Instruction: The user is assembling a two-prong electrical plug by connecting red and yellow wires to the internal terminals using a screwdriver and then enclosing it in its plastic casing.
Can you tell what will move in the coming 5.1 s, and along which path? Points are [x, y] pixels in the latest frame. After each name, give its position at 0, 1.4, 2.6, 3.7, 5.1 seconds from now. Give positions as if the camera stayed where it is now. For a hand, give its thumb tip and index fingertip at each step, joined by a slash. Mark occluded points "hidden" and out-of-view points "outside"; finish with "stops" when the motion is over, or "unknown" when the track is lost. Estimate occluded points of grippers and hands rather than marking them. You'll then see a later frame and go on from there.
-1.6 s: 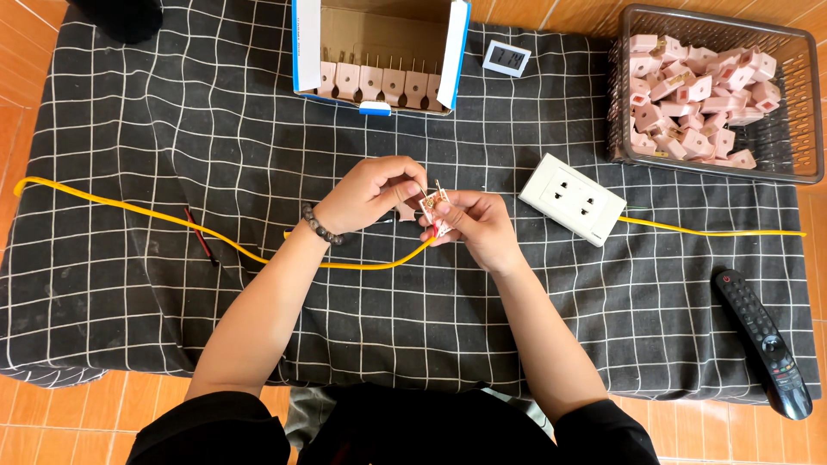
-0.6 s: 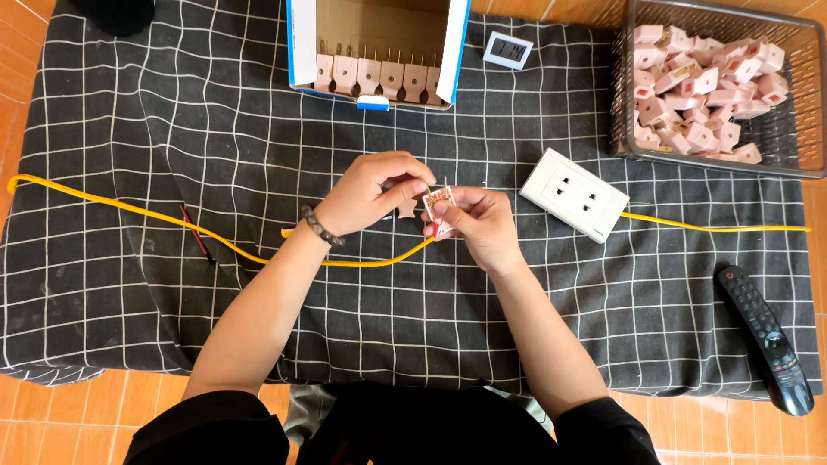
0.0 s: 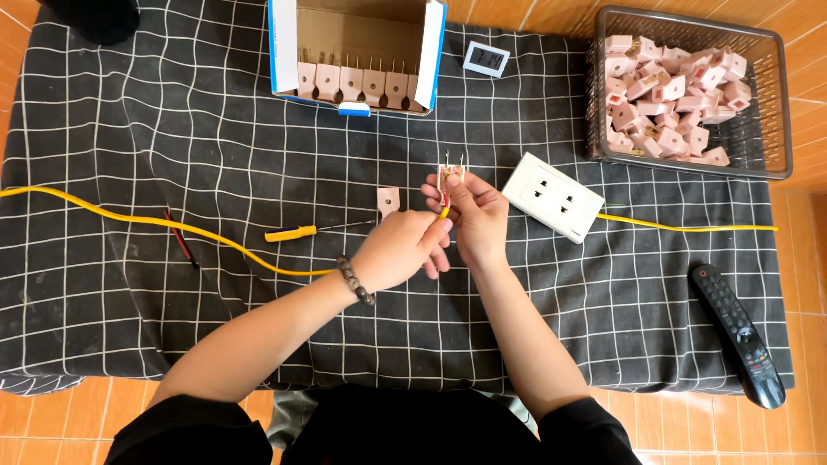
pink two-prong plug: [451, 181] [436, 204] [422, 206] [446, 189] [451, 186]
pink plug cover: [388, 201] [388, 201] [388, 201] [395, 176] [449, 185]
yellow plug cable: [207, 234] [201, 247] [245, 271] [207, 252] [207, 247]
left hand: [449, 223]/[449, 250] [437, 192]/[451, 191] [407, 176]/[427, 191] [403, 194]/[403, 159] [443, 208]/[452, 191]
right hand: [449, 177]/[443, 171] [435, 201]/[418, 195] [422, 207]/[401, 197] [448, 188]/[433, 171] [450, 226]/[443, 158]

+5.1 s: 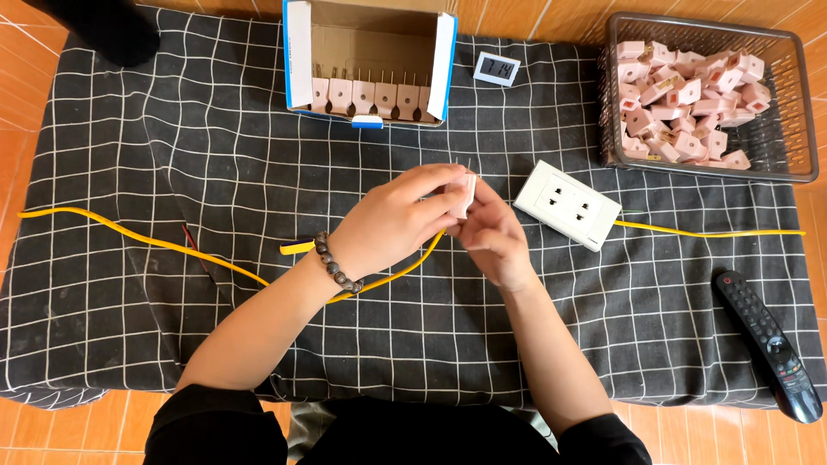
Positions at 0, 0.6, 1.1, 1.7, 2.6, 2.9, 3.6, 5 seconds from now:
pink two-prong plug: [461, 195] [459, 206] [462, 209] [469, 186] [467, 187] [468, 183] [468, 183] [444, 195]
yellow-handled screwdriver: [300, 248] [300, 248] [300, 248] [300, 248] [300, 248] [300, 248] [300, 248] [327, 246]
left hand: [454, 218]/[463, 200] [441, 189]/[451, 146] [465, 214]/[482, 184] [447, 246]/[444, 231] [451, 184]/[464, 184] [444, 178]/[459, 183] [456, 181]/[465, 186] [321, 265]/[336, 219]
right hand: [461, 236]/[453, 168] [454, 218]/[440, 184] [458, 223]/[450, 202] [463, 197]/[458, 188] [459, 199]/[471, 173] [460, 196]/[470, 172] [458, 193]/[462, 175] [429, 208]/[436, 198]

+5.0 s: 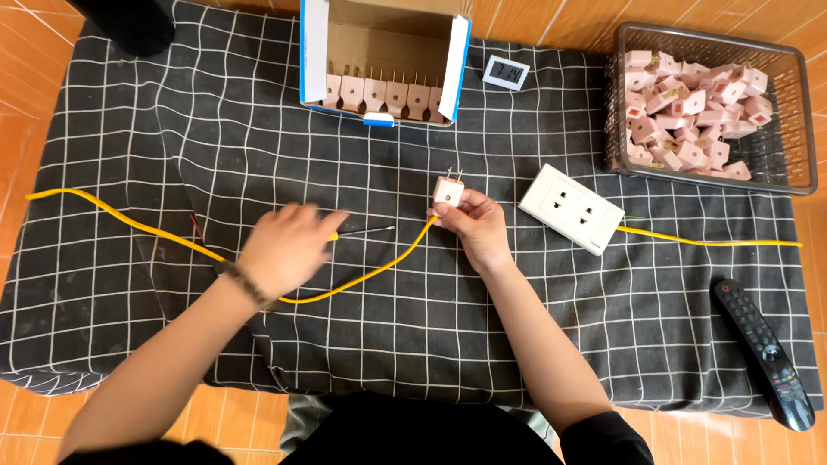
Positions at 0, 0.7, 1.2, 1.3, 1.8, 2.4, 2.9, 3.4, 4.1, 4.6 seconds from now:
yellow-handled screwdriver: [335, 235] [388, 234] [402, 234] [403, 231] [416, 227] [433, 222] [428, 224] [423, 225] hidden hidden
yellow plug cable: [213, 254] [212, 256] [215, 258] [216, 260] [219, 263] [219, 265] [216, 269] [221, 270] [216, 267] [215, 265]
left hand: [325, 257]/[341, 212] [385, 249]/[393, 227] [401, 241]/[399, 226] [405, 237]/[392, 232] [431, 225]/[426, 220] [423, 227]/[411, 237] [429, 212]/[420, 224] [418, 237]/[416, 247] [456, 224]/[463, 219] [449, 213]/[452, 209]

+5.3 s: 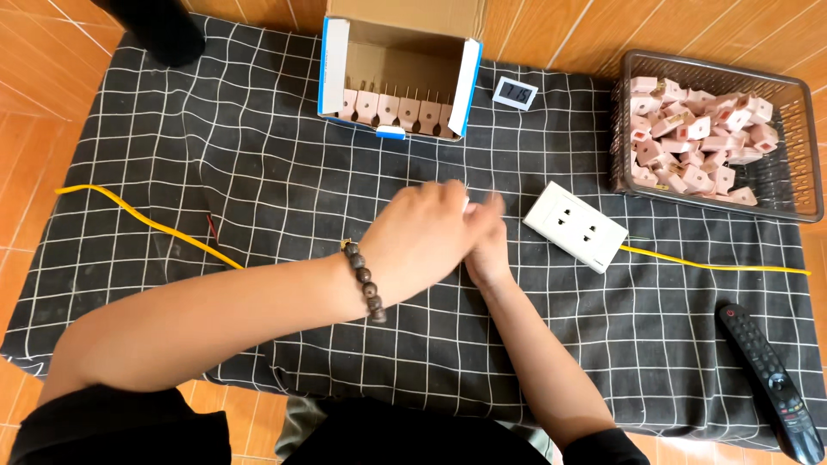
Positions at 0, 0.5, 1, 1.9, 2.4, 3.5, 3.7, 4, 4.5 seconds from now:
pink two-prong plug: [465, 203] [453, 204] [457, 203] [463, 202] [456, 201] [416, 235] [410, 214] stops
white power socket with yellow cord: [575, 226] [575, 226] [575, 226] [575, 226] [575, 226] [575, 226] [567, 220] [574, 198] [431, 223]
yellow plug cable: [220, 254] [221, 261] [217, 260] [223, 258] [231, 261] [196, 277] [202, 228] [211, 217] [227, 211]
left hand: [478, 212]/[476, 208] [460, 224]/[473, 196] [471, 232]/[474, 223] [447, 226]/[448, 223] [347, 212]/[352, 198] [432, 250]/[431, 219] [413, 219]/[402, 197] [414, 212]/[401, 196] [417, 220]/[417, 190]
right hand: [445, 219]/[453, 216] [440, 223]/[451, 220] [445, 223]/[455, 222] [448, 218]/[456, 215] [443, 211]/[451, 201] [428, 249]/[433, 231] [527, 242]/[571, 181] [552, 227]/[584, 168] [419, 253]/[421, 188]

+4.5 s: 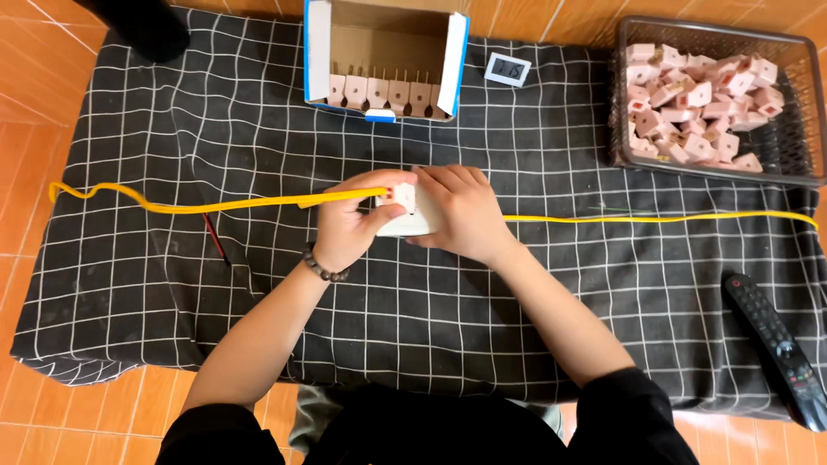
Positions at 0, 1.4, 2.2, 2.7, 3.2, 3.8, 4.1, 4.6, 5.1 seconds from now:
pink two-prong plug: [402, 198] [422, 196] [425, 192] [425, 192] [425, 195] [438, 185] [451, 192] [456, 197] [457, 196]
white power socket with yellow cord: [424, 211] [436, 203] [439, 202] [438, 201] [438, 204] [439, 209] [447, 207] [440, 211] [439, 213]
yellow plug cable: [213, 208] [225, 201] [229, 197] [228, 196] [227, 201] [230, 194] [244, 190] stops
left hand: [409, 208]/[407, 177] [429, 210]/[428, 188] [429, 207]/[430, 185] [429, 206]/[429, 184] [430, 207]/[430, 184] [447, 198]/[449, 176] [461, 208]/[456, 188] [438, 202]/[447, 190] [448, 224]/[449, 190]
right hand: [415, 241]/[414, 175] [437, 239]/[445, 177] [437, 239]/[446, 179] [436, 238]/[446, 178] [437, 240]/[444, 179] [438, 239]/[448, 184] [433, 241]/[445, 185] [449, 212]/[443, 185] [448, 214]/[445, 186]

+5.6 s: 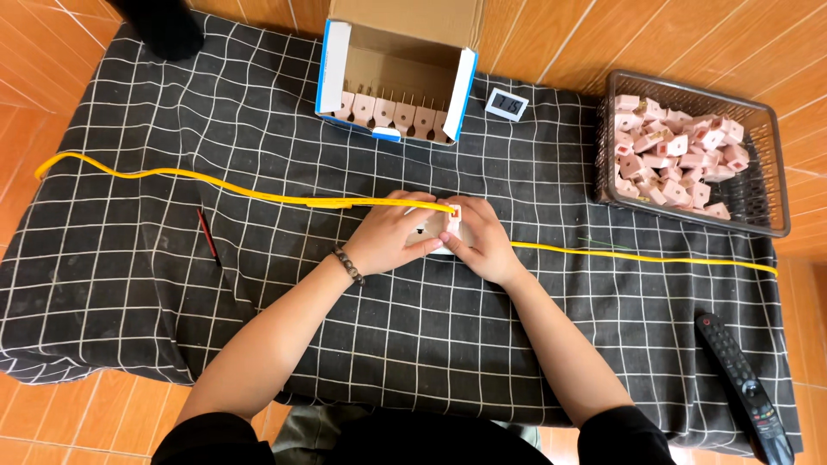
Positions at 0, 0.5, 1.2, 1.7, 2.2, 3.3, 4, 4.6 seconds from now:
pink two-prong plug: [452, 218] [453, 219] [451, 216] [451, 215] [453, 215] [449, 195] [456, 201] [454, 203]
white power socket with yellow cord: [435, 231] [435, 232] [435, 228] [436, 227] [437, 228] [601, 245] stops
yellow plug cable: [239, 190] [243, 192] [242, 187] [246, 189] [242, 186] [225, 202] [242, 201] [234, 216]
left hand: [440, 242]/[440, 214] [440, 244]/[439, 216] [439, 239]/[443, 208] [437, 238]/[443, 206] [440, 238]/[445, 204] [401, 196]/[418, 175] [428, 225]/[432, 217] [329, 213]/[347, 203]
right hand: [439, 236]/[441, 210] [440, 236]/[442, 212] [439, 233]/[441, 204] [440, 232]/[440, 201] [440, 230]/[444, 201] [560, 254]/[626, 228] [444, 212]/[429, 195] [450, 217]/[444, 211]

